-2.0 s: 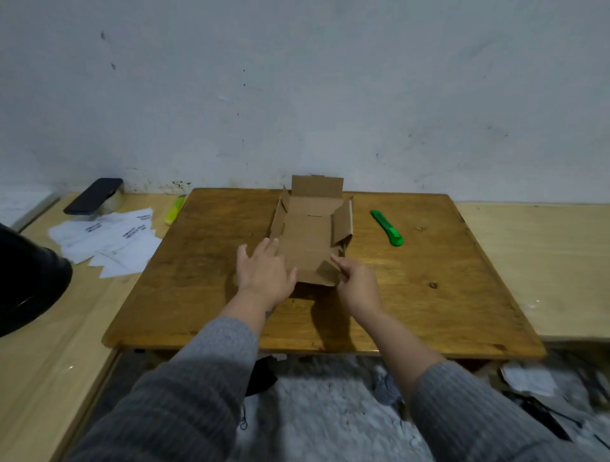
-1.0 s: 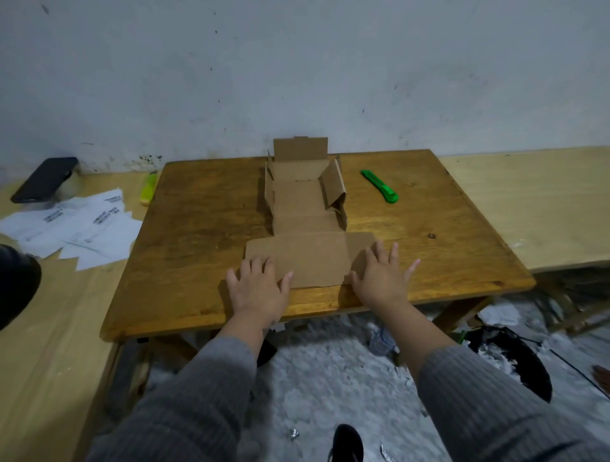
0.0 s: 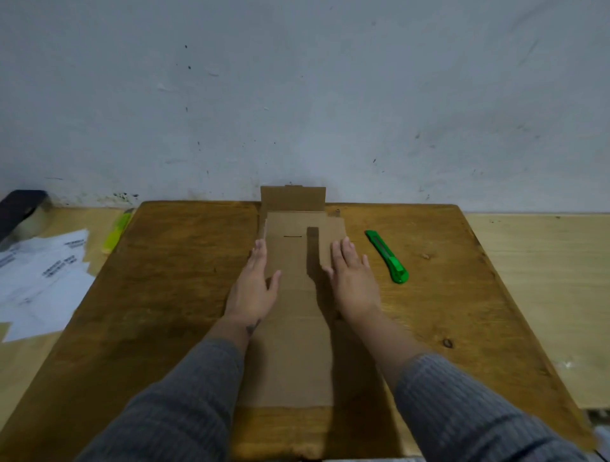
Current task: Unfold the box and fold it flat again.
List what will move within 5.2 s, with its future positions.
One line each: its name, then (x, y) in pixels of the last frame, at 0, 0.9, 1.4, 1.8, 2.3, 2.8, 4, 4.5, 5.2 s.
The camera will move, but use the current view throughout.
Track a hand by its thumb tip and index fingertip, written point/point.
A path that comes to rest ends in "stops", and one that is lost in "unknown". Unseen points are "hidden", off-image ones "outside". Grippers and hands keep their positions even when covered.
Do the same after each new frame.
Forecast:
brown cardboard box: (297, 291) (286, 285) (285, 288) (284, 287) (285, 291) (283, 288) (278, 289) (281, 290) (281, 294)
left hand: (280, 269)/(259, 234) (279, 276)/(266, 255) (274, 282)/(269, 258) (277, 285)/(270, 258) (279, 288)/(271, 261) (277, 287)/(272, 260) (264, 340)/(250, 303) (255, 347)/(262, 310) (240, 417)/(263, 324)
right hand: (328, 264)/(337, 237) (279, 270)/(287, 247) (285, 280)/(287, 258) (314, 283)/(324, 259) (307, 310)/(329, 285) (289, 325)/(299, 292) (285, 325)/(292, 294) (321, 322)/(322, 291) (316, 410)/(314, 320)

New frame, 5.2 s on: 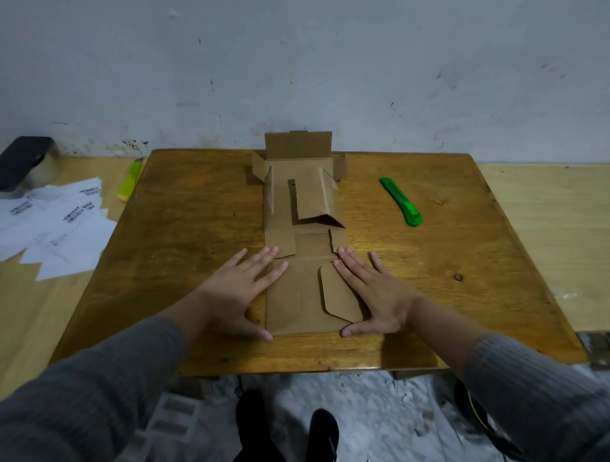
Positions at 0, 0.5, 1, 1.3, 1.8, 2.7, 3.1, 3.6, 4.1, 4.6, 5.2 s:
brown cardboard box: (305, 231) (304, 219) (302, 200) (306, 198) (306, 191) (304, 197) (297, 233) (295, 241) (288, 238) (292, 228) (274, 230)
left hand: (272, 338)/(288, 259) (279, 294)/(280, 245) (276, 231)/(271, 232) (278, 215)/(265, 180) (279, 208)/(257, 173) (304, 222)/(286, 192) (317, 246)/(274, 216) (308, 260)/(279, 217) (302, 251)/(282, 203) (301, 245)/(290, 196) (296, 236)/(285, 187)
right hand: (340, 331)/(336, 256) (339, 287)/(335, 248) (333, 225)/(340, 231) (329, 217)/(347, 205) (326, 206)/(362, 169) (324, 213)/(328, 189) (323, 254)/(317, 249) (350, 231)/(365, 204) (331, 230)/(334, 206) (334, 214)/(342, 180) (316, 201)/(318, 192)

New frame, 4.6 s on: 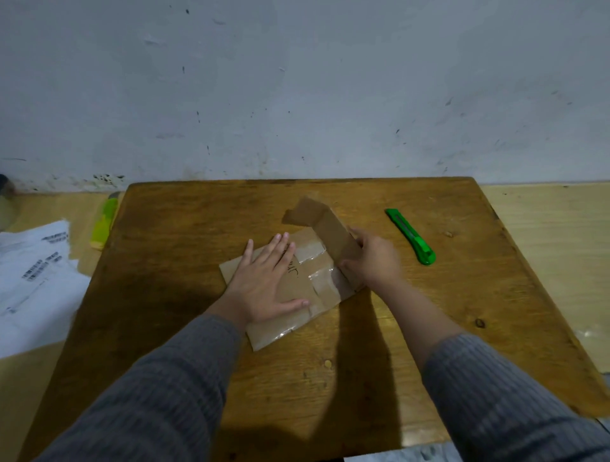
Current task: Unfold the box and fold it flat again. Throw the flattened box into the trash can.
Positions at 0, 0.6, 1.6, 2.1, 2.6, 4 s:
brown cardboard box: (297, 276) (278, 281) (294, 315) (355, 320) outside (605, 459)
left hand: (310, 299)/(293, 238) (305, 291)/(288, 232) (275, 292)/(219, 280) (341, 316)/(285, 262) outside/(412, 374) (596, 457)/(575, 431)
right hand: (343, 258)/(349, 218) (324, 248)/(324, 233) (312, 298)/(325, 249) (385, 307)/(404, 248) outside/(583, 404) outside

